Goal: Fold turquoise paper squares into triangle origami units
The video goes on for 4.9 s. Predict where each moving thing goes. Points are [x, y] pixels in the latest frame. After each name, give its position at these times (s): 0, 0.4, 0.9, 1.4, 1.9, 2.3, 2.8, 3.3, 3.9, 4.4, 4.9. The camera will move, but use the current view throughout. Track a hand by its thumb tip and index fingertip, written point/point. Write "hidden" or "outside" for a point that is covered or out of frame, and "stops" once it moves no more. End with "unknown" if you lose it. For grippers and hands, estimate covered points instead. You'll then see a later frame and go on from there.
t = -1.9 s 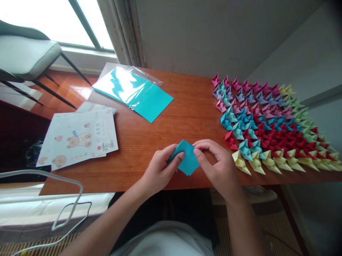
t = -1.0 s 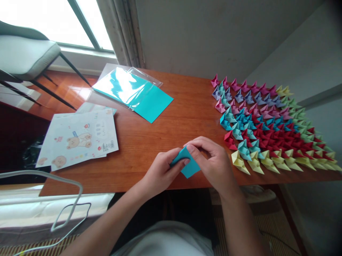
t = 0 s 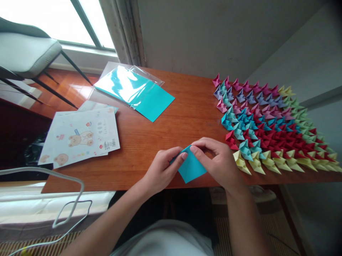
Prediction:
folded turquoise origami paper: [190, 164] [194, 165] [194, 165] [193, 165] [192, 163] [189, 160] [183, 155] stops
left hand: [188, 155]/[182, 167] [188, 156]/[187, 161] [188, 157]/[188, 162] [189, 158]/[181, 169] [188, 157]/[184, 165] [185, 152]/[184, 159] [177, 149]/[178, 149] [183, 159]/[186, 153] [179, 160]/[187, 154] [176, 160]/[188, 154] [186, 159]/[186, 157]
right hand: [191, 148]/[190, 152] [193, 147]/[193, 152] [192, 148]/[192, 152] [192, 150]/[190, 155] [194, 150]/[193, 155] [195, 151]/[196, 157] [191, 150]/[190, 153] [198, 147]/[195, 146] [200, 158]/[191, 153] [195, 156]/[188, 154] [194, 153]/[189, 154]

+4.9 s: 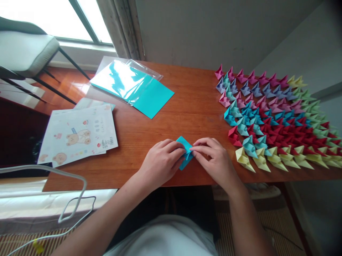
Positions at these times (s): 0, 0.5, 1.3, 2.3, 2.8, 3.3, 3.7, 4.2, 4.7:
left hand: [186, 157]/[186, 155] [187, 158]/[187, 157] [171, 153]/[171, 153] [170, 150]/[170, 153] [173, 146]/[169, 150] [174, 143]/[168, 150] [181, 149]/[178, 144] [183, 151]/[182, 151] [172, 148]/[180, 139]
right hand: [194, 151]/[189, 151] [196, 153]/[189, 153] [195, 149]/[192, 149] [195, 149]/[193, 151] [194, 146]/[194, 150] [194, 146]/[195, 150] [196, 146]/[195, 150] [190, 152]/[186, 151] [189, 146]/[186, 148]

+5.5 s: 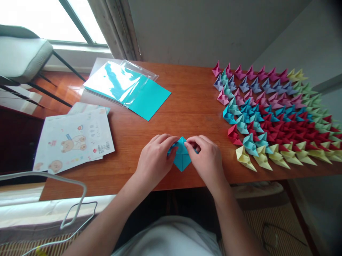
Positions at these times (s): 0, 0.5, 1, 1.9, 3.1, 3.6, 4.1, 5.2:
left hand: [175, 146]/[179, 141] [177, 146]/[180, 141] [178, 147]/[179, 142] [191, 169]/[190, 152] [186, 167]/[188, 151] [194, 174]/[188, 152] [193, 174]/[188, 152] [189, 175]/[187, 154]
right hand: [187, 144]/[187, 146] [187, 142]/[188, 147] [187, 142]/[188, 146] [187, 140]/[188, 142] [185, 140]/[189, 142] [185, 140]/[189, 143] [198, 163]/[189, 151] [200, 164]/[194, 151]

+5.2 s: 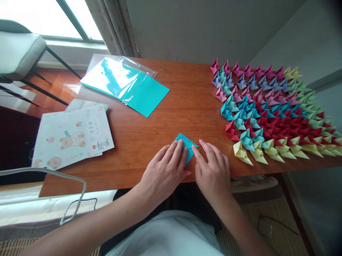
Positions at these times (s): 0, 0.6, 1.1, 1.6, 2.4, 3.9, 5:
left hand: [188, 170]/[186, 150] [167, 169]/[169, 152] [179, 147]/[184, 136] [178, 149]/[180, 138] [182, 147]/[177, 147] [173, 152]/[176, 151] [173, 145]/[177, 140]
right hand: [199, 159]/[192, 147] [200, 159]/[192, 147] [198, 154]/[192, 142] [195, 150]/[192, 147] [190, 154]/[189, 148] [189, 152]/[187, 155] [187, 147]/[188, 149]

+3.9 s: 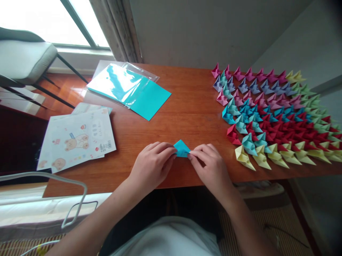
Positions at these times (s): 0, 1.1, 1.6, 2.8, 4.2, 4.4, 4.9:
left hand: [174, 155]/[178, 154] [174, 148]/[178, 144] [173, 148]/[177, 144] [184, 170]/[187, 157] [166, 174]/[166, 158] [166, 160]/[167, 148] [178, 152]/[180, 137]
right hand: [191, 155]/[188, 158] [188, 150]/[190, 152] [188, 150]/[189, 152] [187, 149]/[186, 151] [189, 152]/[185, 150] [189, 152]/[186, 147] [190, 151]/[189, 153]

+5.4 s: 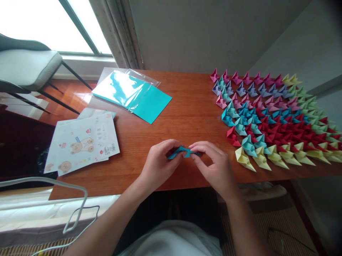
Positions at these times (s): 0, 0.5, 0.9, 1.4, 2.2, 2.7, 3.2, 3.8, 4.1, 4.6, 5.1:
folded turquoise origami paper: [184, 151] [184, 154] [186, 151] [189, 156] [186, 152] [192, 153] [194, 147] [185, 155] [184, 155] [183, 154] [185, 162]
left hand: [185, 153]/[184, 153] [186, 149]/[184, 153] [183, 146]/[181, 144] [187, 155]/[187, 156] [181, 147]/[185, 146] [186, 153]/[192, 146] [187, 157]/[185, 140] [180, 155]/[188, 144] [178, 154]/[187, 144] [187, 158]/[183, 138] [186, 153]/[186, 155]
right hand: [195, 154]/[191, 155] [192, 153]/[193, 152] [194, 149]/[194, 145] [197, 147]/[197, 147] [193, 153]/[188, 150] [189, 155]/[187, 151] [200, 150]/[194, 141] [195, 155]/[185, 147] [196, 156]/[183, 149] [195, 150]/[192, 143] [190, 154]/[187, 154]

